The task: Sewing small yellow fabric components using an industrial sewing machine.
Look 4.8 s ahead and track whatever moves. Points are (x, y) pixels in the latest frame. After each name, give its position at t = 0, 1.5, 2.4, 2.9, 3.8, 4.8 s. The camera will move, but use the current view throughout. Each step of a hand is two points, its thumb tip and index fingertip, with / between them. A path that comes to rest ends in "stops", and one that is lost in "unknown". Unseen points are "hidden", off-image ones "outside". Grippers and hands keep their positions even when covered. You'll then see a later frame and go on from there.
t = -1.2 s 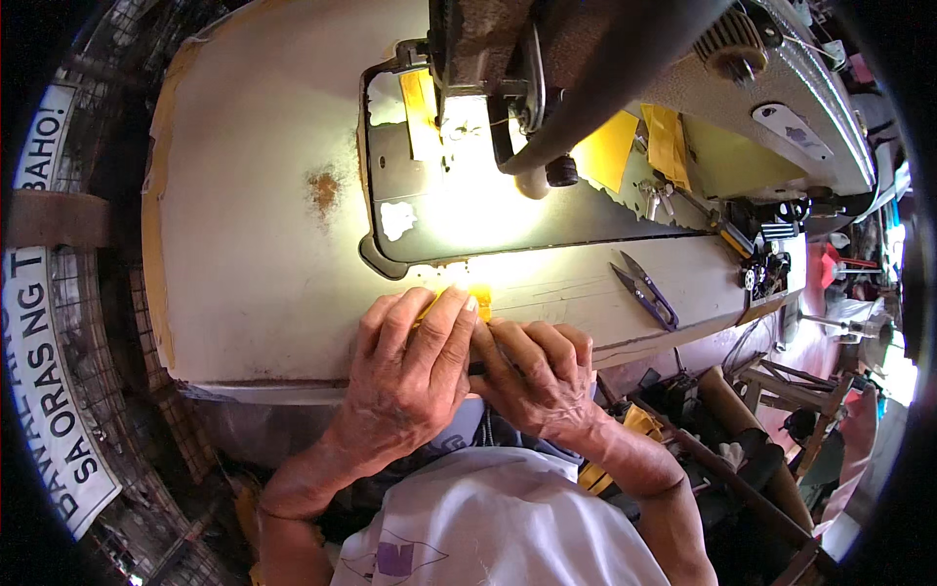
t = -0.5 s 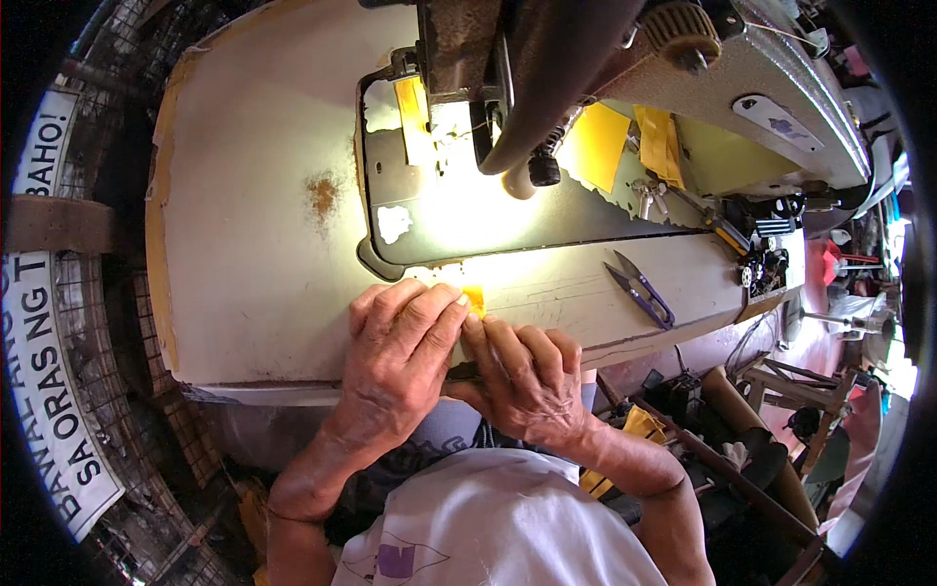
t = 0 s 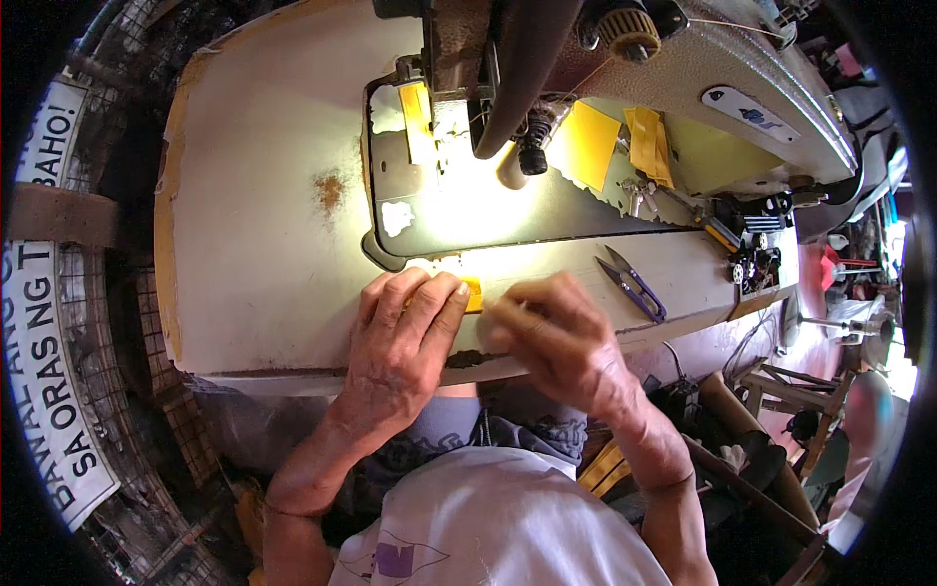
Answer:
folded yellow fabric strip: (458, 293) (463, 290) (462, 287) (465, 284) (460, 274) (441, 256)
left hand: (450, 336)/(458, 289) (444, 338)/(452, 301) (440, 335)/(457, 293) (437, 334)/(461, 290) (444, 312)/(458, 271) (419, 271)/(434, 233)
right hand: (499, 342)/(494, 300) (510, 328)/(493, 295) (499, 338)/(489, 305) (500, 345)/(479, 304) (485, 341)/(478, 289) (480, 304)/(470, 238)

